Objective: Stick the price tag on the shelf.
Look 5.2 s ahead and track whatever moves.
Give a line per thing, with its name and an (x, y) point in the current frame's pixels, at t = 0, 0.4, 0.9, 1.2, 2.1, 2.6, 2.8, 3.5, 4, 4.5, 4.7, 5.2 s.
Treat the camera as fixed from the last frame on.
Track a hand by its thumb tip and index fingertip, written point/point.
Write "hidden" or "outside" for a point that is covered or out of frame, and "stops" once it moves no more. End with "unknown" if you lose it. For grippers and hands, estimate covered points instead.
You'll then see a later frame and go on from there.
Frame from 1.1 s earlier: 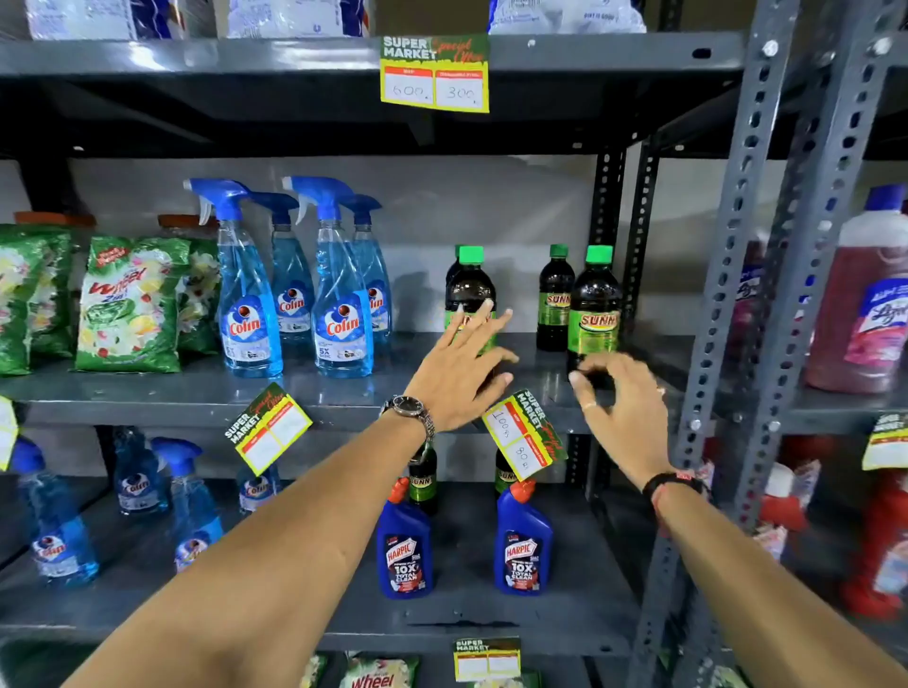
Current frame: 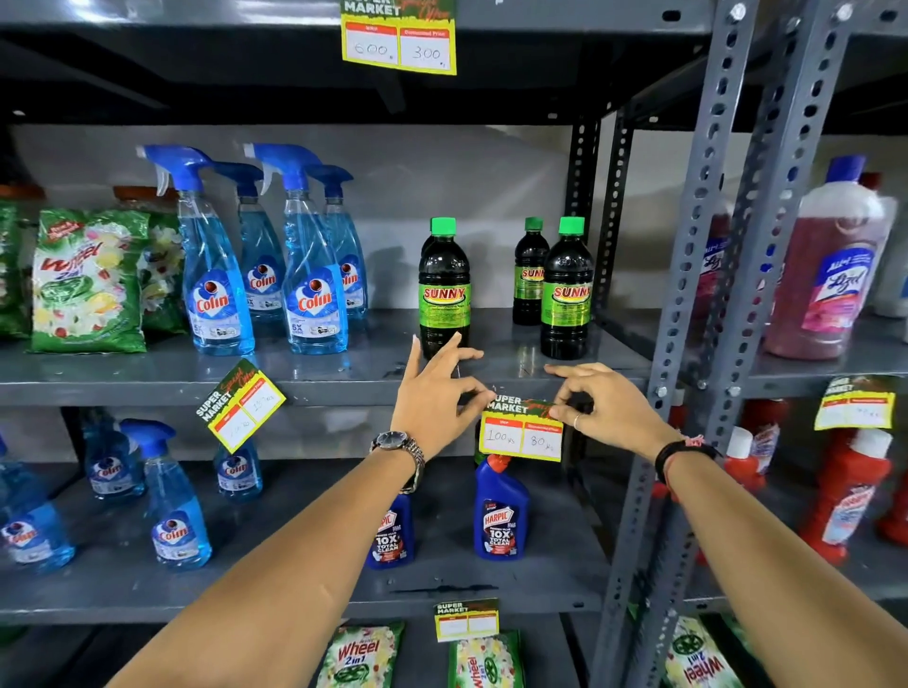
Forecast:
yellow supermarket price tag: (521, 428) (531, 412) (532, 409) (532, 409) (522, 409) stops
yellow supermarket price tag: (241, 406) (241, 406) (241, 406) (241, 406) (241, 406) (225, 405) (226, 407) (223, 420) (232, 412) stops
left hand: (489, 391)/(482, 397) (497, 384)/(490, 389) (503, 383)/(488, 389) (516, 377)/(505, 360) (231, 373)/(238, 372) (189, 399)/(184, 416) (198, 413)/(186, 420) (187, 403)/(183, 405) (199, 390)/(192, 395) (201, 387)/(187, 395) (201, 385)/(188, 391) (205, 378)/(168, 387)
right hand: (554, 412)/(557, 411) (562, 396)/(565, 397) (558, 390)/(566, 378) (525, 379)/(548, 354) (476, 354)/(450, 334) (242, 366)/(245, 359) (242, 364)/(242, 363) (262, 391)/(265, 389) (275, 390)/(271, 389) (265, 392)/(269, 378) (229, 387)/(267, 370) (259, 386)/(267, 371)

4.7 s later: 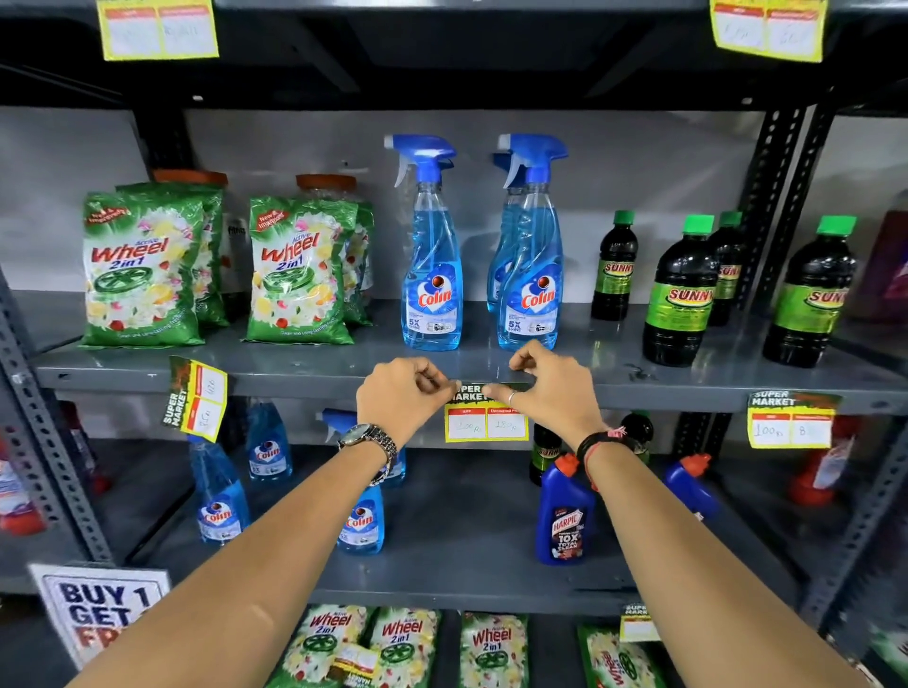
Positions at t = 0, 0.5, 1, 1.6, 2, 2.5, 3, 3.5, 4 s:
yellow supermarket price tag: (196, 399) (196, 399) (196, 399) (190, 406) (184, 413) (178, 412) (177, 400) (187, 403) (192, 401)
left hand: (456, 384)/(441, 389) (461, 377)/(428, 385) (264, 360)/(258, 383) (166, 419)/(168, 437) (147, 406)/(148, 413) (145, 387)/(145, 390) (151, 376)/(144, 383) (164, 370)/(181, 353) (150, 370)/(182, 353)
right hand: (487, 388)/(517, 371) (505, 387)/(511, 370) (463, 366)/(436, 345) (147, 362)/(172, 349) (198, 375)/(199, 382) (212, 388)/(211, 392) (209, 382)/(210, 382) (172, 372)/(233, 348) (242, 381)/(231, 353)

